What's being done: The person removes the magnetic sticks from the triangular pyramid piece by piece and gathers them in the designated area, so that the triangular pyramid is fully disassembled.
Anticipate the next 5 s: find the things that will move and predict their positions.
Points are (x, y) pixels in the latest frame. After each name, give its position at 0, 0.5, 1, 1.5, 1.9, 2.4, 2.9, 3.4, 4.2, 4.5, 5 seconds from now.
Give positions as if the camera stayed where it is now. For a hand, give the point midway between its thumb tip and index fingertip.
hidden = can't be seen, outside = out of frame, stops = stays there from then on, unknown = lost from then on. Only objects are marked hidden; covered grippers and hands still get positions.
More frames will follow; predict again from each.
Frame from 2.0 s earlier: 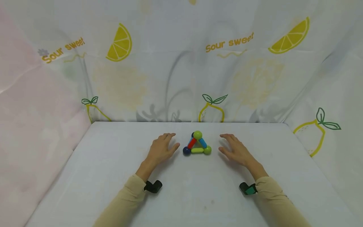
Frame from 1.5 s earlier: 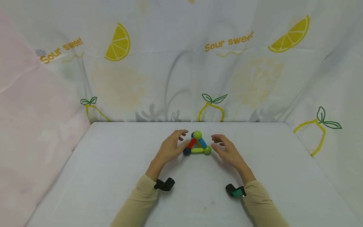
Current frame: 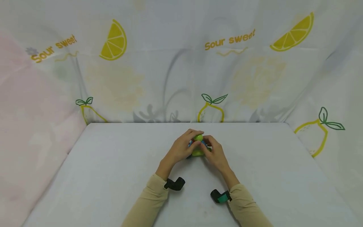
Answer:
lime green magnetic ball: (199, 137) (198, 137) (194, 135) (190, 134) (186, 135) (182, 136) (179, 140) (178, 144) stops
light blue magnetic stick: (204, 143) (204, 143) (206, 141) (212, 141) (215, 141) (218, 142) (222, 145) (222, 147) stops
magnetic stick and ball frame: (198, 150) (198, 150) (199, 149) (200, 149) (199, 148) (201, 147) (204, 147) (205, 148) (206, 149) (195, 150) (195, 150)
left hand: (199, 138) (199, 137) (194, 135) (190, 134) (186, 134) (181, 136) (177, 140) (176, 144) stops
right hand: (197, 142) (197, 141) (202, 138) (210, 136) (215, 135) (219, 138) (223, 141) (224, 145) (223, 148) (224, 147) (218, 142)

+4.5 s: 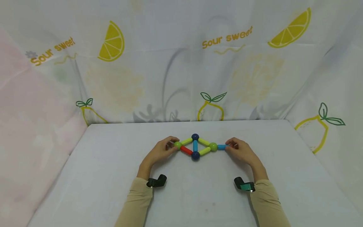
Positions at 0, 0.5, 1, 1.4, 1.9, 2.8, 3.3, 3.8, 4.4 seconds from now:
magnetic stick and ball frame: (201, 147) (201, 147) (201, 147) (201, 147) (201, 147) (201, 147) (201, 147) (195, 153) (206, 143)
right hand: (224, 146) (218, 140) (194, 143) (182, 142) (179, 143) (179, 144) (178, 144) (181, 142) (182, 141)

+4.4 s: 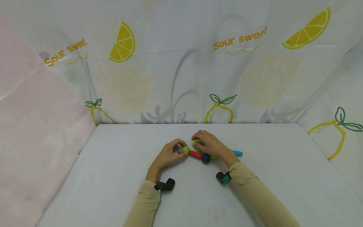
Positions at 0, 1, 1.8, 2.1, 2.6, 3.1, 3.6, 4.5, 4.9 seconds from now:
lime green magnetic ball: (185, 150) (189, 151) (189, 151) (189, 151) (188, 151) (188, 151) (186, 151) (183, 141) (186, 134)
left hand: (184, 151) (187, 152) (187, 153) (187, 152) (187, 152) (186, 152) (183, 152) (183, 142) (184, 134)
right hand: (190, 143) (194, 154) (192, 155) (192, 155) (192, 154) (192, 155) (191, 155) (195, 156) (197, 159)

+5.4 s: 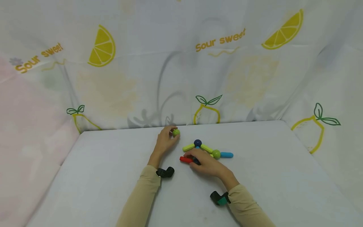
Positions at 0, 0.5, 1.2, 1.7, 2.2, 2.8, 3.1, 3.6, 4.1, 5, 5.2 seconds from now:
left hand: (175, 132) (174, 132) (170, 132) (171, 144) (180, 159) (185, 162) (185, 163) (185, 164) (185, 164) (184, 164) (180, 163)
right hand: (184, 160) (183, 161) (183, 161) (184, 161) (189, 162) (191, 164) (191, 164) stops

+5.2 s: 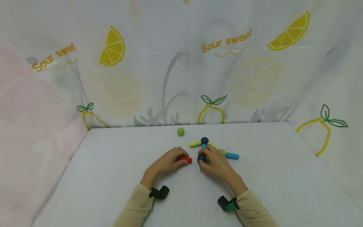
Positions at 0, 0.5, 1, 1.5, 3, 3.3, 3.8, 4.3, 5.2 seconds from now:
red magnetic stick: (186, 160) (172, 149) (159, 144) stops
magnetic stick and ball frame: (208, 149) (208, 149) (208, 149) (208, 150) (207, 152) (207, 152) (207, 154) (207, 155) (208, 158)
left hand: (185, 162) (171, 150) (158, 145) (159, 144) (181, 147) (191, 146) (194, 148) (193, 150) (191, 150)
right hand: (196, 159) (196, 159) (196, 159) (196, 160) (200, 152) (205, 142) (201, 143) (198, 144) (197, 148)

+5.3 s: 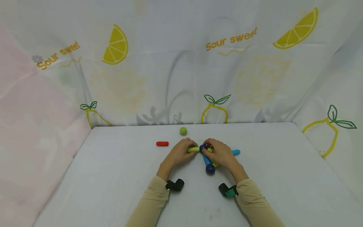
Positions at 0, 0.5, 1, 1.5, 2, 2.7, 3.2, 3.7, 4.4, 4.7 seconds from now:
lime green magnetic stick: (193, 149) (193, 151) (193, 154) (188, 148) (170, 144) (161, 145) (162, 147) (162, 147) (165, 147) (165, 147)
left hand: (194, 150) (194, 151) (193, 154) (188, 150) (171, 145) (161, 146) (161, 148) (161, 148) (167, 141) (186, 147)

